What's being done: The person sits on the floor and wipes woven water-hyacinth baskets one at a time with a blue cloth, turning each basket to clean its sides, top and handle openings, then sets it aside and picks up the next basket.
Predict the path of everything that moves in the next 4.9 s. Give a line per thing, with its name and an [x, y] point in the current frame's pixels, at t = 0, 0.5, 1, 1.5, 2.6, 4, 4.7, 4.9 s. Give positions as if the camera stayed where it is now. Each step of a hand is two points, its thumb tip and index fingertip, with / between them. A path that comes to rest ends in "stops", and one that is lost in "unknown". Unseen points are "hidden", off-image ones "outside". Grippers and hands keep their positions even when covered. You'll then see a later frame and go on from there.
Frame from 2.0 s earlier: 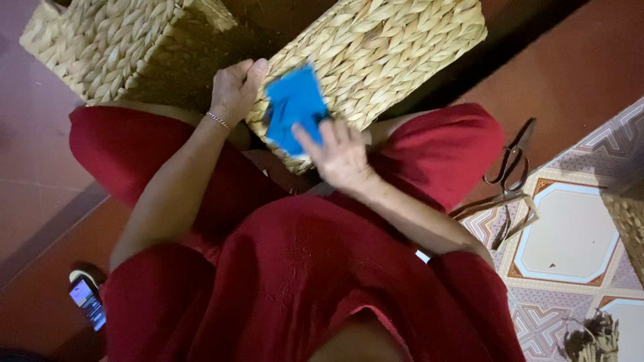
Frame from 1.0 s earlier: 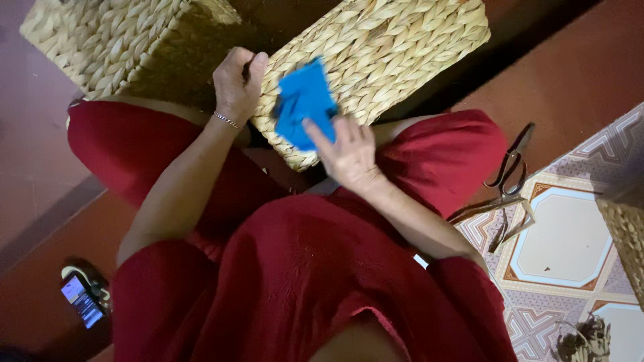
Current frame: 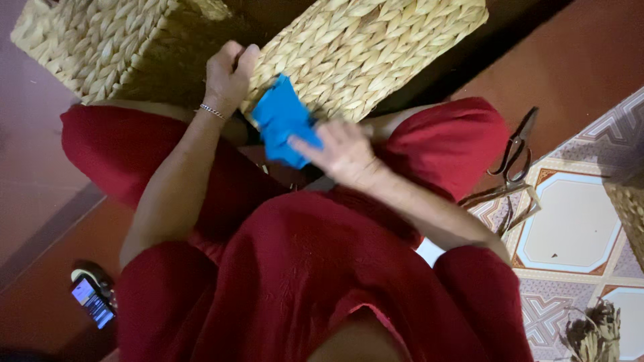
blue cloth: [285, 123] [399, 21] [365, 40] [285, 104] [346, 64] [425, 29] [311, 123] [414, 14]
large woven water-hyacinth basket: [364, 55] [341, 67] [342, 68] [354, 63] [338, 71] [343, 71] [357, 65] [342, 67]
right hand: [317, 145]/[292, 137] [418, 32]/[424, 6] [399, 71]/[382, 53] [311, 129]/[293, 122] [357, 126]/[364, 70] [432, 45]/[456, 9] [337, 133]/[329, 117] [442, 31]/outside

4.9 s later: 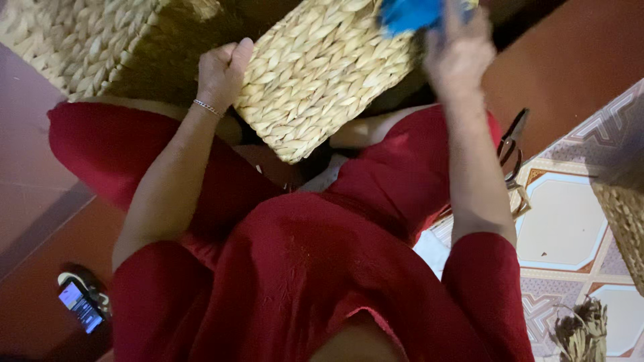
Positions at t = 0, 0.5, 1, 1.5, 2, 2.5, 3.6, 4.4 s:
blue cloth: [415, 14] [268, 131] [435, 19] [436, 17] [353, 62] [454, 3] [394, 127] [372, 85]
large woven water-hyacinth basket: [340, 65] [357, 60] [339, 66] [346, 58] [351, 32] [344, 34] [383, 47] [374, 28]
left hand: [250, 42]/[245, 62] [248, 47]/[242, 69] [249, 42]/[254, 62] [248, 45]/[251, 60] [251, 36]/[248, 53] [254, 36]/[260, 51] [376, 32]/[341, 42] outside
right hand: [441, 32]/outside [298, 149]/[283, 133] [431, 50]/[467, 8] [419, 53]/[467, 15] [364, 97]/[373, 64] [440, 34]/outside [387, 140]/[397, 122] [380, 117]/[401, 89]

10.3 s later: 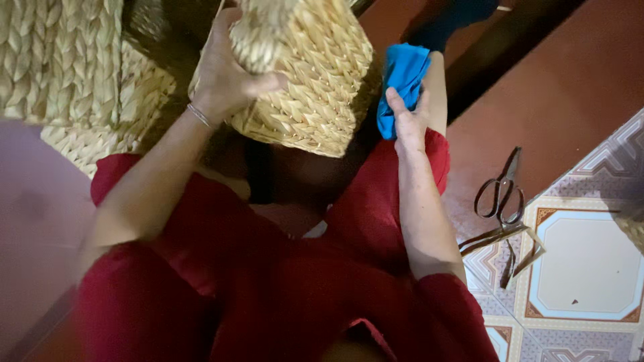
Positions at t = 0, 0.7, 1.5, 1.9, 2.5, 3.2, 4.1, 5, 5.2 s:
blue cloth: [402, 85] [337, 66] [363, 128] [341, 158] [395, 99] [328, 140] [406, 101] [369, 99] [275, 154]
small woven water-hyacinth basket: [297, 78] [290, 103] [336, 142] [347, 141] [333, 146] [349, 139] [335, 142] [335, 137] [348, 125]
left hand: [285, 83]/[240, 14] [254, 88]/[232, 57] [293, 132]/[295, 139] [303, 140]/[307, 146] [296, 142]/[302, 152] [285, 132]/[284, 156] [296, 134]/[298, 145] [274, 119]/[282, 140] [253, 117]/[271, 134]
right hand: [391, 90]/[415, 76] [345, 98]/[349, 58] [390, 153]/[380, 128] [353, 202]/[349, 169] [393, 118]/[426, 87] [359, 165]/[341, 138] [417, 102]/[430, 75] [376, 110]/[382, 75] [302, 184]/[282, 161]

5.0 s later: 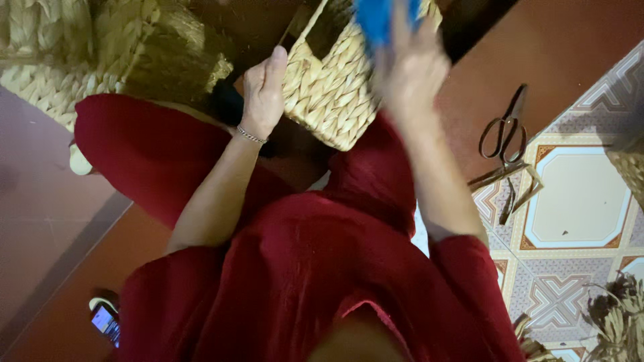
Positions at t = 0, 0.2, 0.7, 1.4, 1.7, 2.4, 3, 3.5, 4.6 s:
blue cloth: [384, 20] [287, 85] [387, 7] [390, 15] [301, 115] [310, 64] [362, 13] [352, 66] [304, 131]
small woven water-hyacinth basket: [344, 70] [356, 58] [341, 68] [338, 66] [345, 50] [354, 55] [336, 70] [338, 62] [324, 61]
left hand: [279, 50]/[285, 78] [253, 51]/[273, 70] [283, 52]/[298, 66] [273, 45]/[290, 62] [260, 46]/[274, 70] [272, 45]/[274, 76] [276, 50]/[289, 57] [261, 44]/[275, 70] outside
right hand: [390, 36]/outside [315, 120]/[297, 90] outside [408, 27]/outside [328, 145]/[306, 115] [341, 101]/[328, 68] [389, 22]/outside [377, 87]/[375, 46] [328, 165]/[307, 136]

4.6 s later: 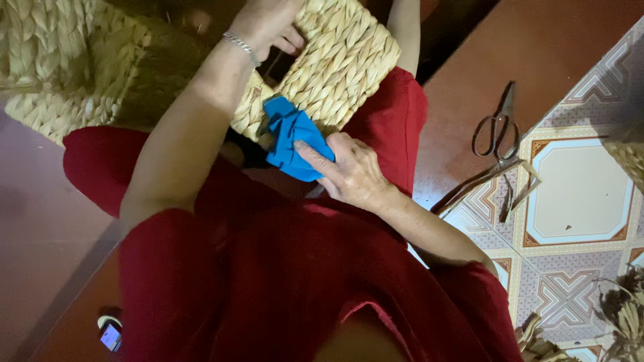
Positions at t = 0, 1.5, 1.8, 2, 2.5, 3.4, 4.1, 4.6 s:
blue cloth: [296, 139] [329, 36] [319, 41] [292, 137] [353, 23] [358, 47] [347, 45] [283, 133]
small woven water-hyacinth basket: [314, 70] [320, 81] [320, 82] [325, 74] [316, 86] [305, 93] [303, 94] [311, 81]
left hand: outside [263, 101]/[278, 104] [259, 103]/[279, 111] [262, 105]/[280, 119] [260, 104]/[280, 108] [249, 98]/[269, 104] [251, 96]/[270, 103] [240, 95]/[275, 108]
right hand: [323, 171]/[298, 144] [359, 49]/[332, 34] [340, 67]/[320, 48] [309, 143]/[285, 144] [366, 10]/outside [354, 36]/[363, 18] [368, 61]/[351, 37] [308, 153]/[283, 146]

